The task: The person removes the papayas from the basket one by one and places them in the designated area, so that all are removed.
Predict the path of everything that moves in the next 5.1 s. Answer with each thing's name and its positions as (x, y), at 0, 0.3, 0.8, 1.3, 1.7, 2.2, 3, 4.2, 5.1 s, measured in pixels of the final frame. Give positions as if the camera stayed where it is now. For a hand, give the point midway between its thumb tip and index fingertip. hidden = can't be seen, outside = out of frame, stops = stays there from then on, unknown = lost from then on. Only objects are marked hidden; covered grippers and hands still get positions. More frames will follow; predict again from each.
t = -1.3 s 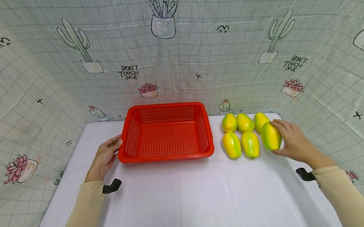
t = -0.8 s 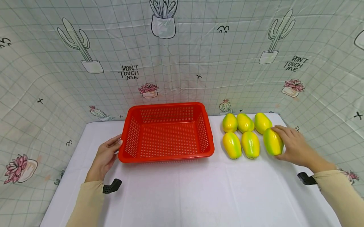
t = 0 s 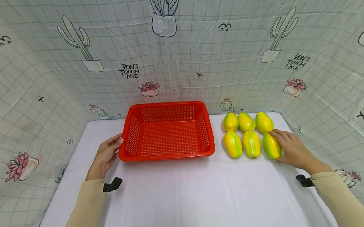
right hand: (271, 146) (270, 147) (269, 147) (268, 146) (267, 146) (266, 146) (268, 146) (268, 146) (272, 138)

